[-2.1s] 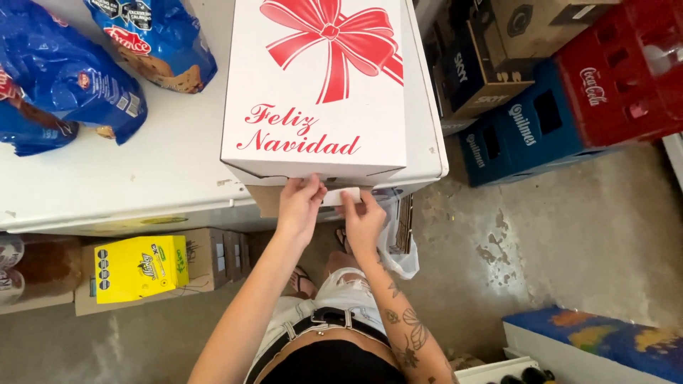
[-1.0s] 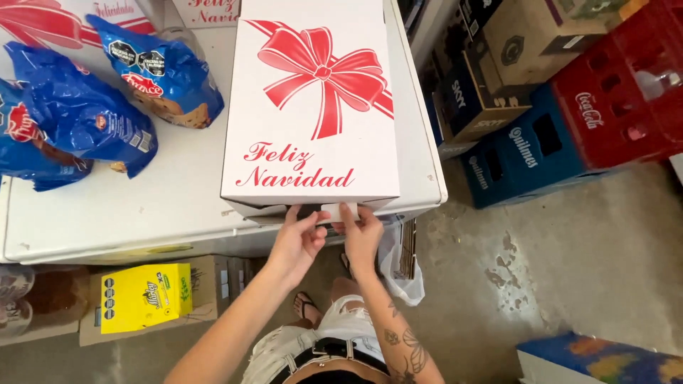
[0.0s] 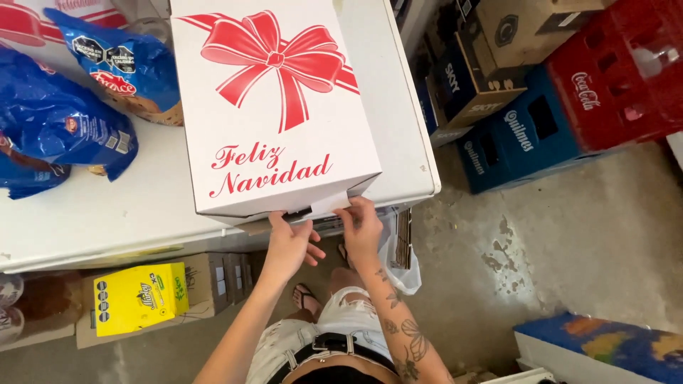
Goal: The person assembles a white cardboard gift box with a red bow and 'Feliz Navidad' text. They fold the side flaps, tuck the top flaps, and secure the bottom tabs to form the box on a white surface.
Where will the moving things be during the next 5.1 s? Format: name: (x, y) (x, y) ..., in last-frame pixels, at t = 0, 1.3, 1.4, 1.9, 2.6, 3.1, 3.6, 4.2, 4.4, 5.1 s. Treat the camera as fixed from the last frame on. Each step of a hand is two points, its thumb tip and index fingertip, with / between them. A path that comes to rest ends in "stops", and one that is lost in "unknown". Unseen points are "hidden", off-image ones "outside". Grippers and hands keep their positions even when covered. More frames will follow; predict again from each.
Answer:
white Feliz Navidad gift box with red bow: (273, 92) (274, 90) (277, 91) (271, 84) (265, 82) (260, 87) (261, 81) stops
left hand: (310, 220)/(287, 212) (337, 143)/(337, 107) (338, 141)/(338, 105) (310, 226)/(307, 212) (328, 201)/(315, 200) (299, 209)/(299, 207) (311, 208)/(303, 194) (324, 209)/(306, 192) (327, 207)/(305, 195) (332, 209)/(300, 190)
right hand: (344, 206)/(353, 198) (337, 195)/(341, 186) (337, 195)/(342, 187) (337, 198)/(342, 188) (334, 200)/(339, 189) (331, 197)/(332, 189) (332, 194)/(331, 185) (339, 189)/(350, 173) (345, 191)/(356, 172) (349, 191)/(362, 189)

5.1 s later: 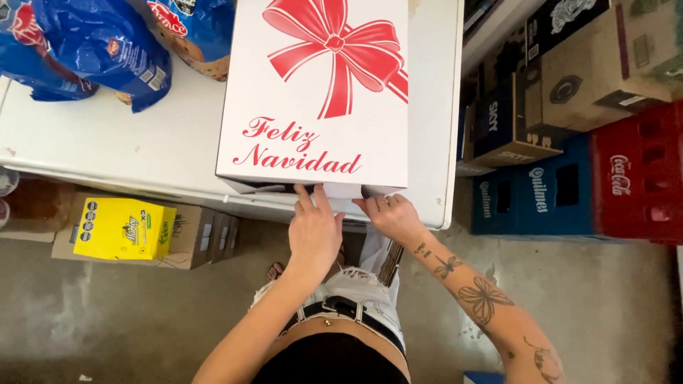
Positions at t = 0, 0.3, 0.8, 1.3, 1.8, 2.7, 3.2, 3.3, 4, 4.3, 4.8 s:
white Feliz Navidad gift box with red bow: (318, 70) (316, 74) (316, 76) (319, 69) (321, 69) (315, 70) (325, 76) (324, 79) (332, 80) stops
left hand: (339, 216)/(315, 188) (341, 220)/(311, 192) (339, 208)/(317, 190) (339, 187)/(316, 181) (339, 203)/(312, 190) (270, 196)/(260, 190) (261, 212)/(264, 201) (246, 204)/(252, 197) (284, 188)/(292, 166) (268, 173)/(276, 164) (273, 190)/(273, 168)
right hand: (361, 203)/(374, 205) (352, 205)/(365, 201) (371, 200)/(387, 194) (364, 58)/(386, 17) (373, 61)/(389, 29) (244, 161)/(224, 145) (289, 217)/(286, 202) (292, 215)/(289, 207) (290, 213)/(290, 193) (294, 231)/(289, 206) (295, 226)/(289, 207)

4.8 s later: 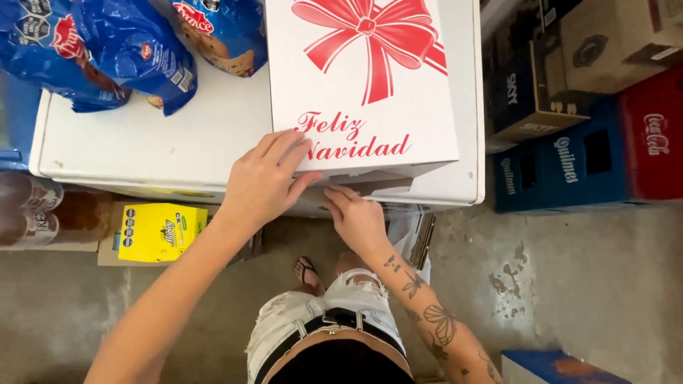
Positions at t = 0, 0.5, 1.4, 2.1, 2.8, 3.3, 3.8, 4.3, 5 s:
left hand: (313, 170)/(311, 148) (305, 174)/(324, 139) (304, 176)/(327, 137) (317, 188)/(319, 197) (321, 176)/(323, 186) (326, 178)/(329, 186) (325, 178)/(327, 183) (322, 174)/(327, 179) (298, 169)/(303, 175)
right hand: (332, 207)/(324, 189) (382, 199)/(393, 185) (348, 214)/(345, 203) (392, 189)/(407, 184) (396, 168)/(391, 177) (403, 168)/(395, 175) (463, 123)/(476, 100) (442, 127)/(452, 105) (432, 149)/(441, 122)

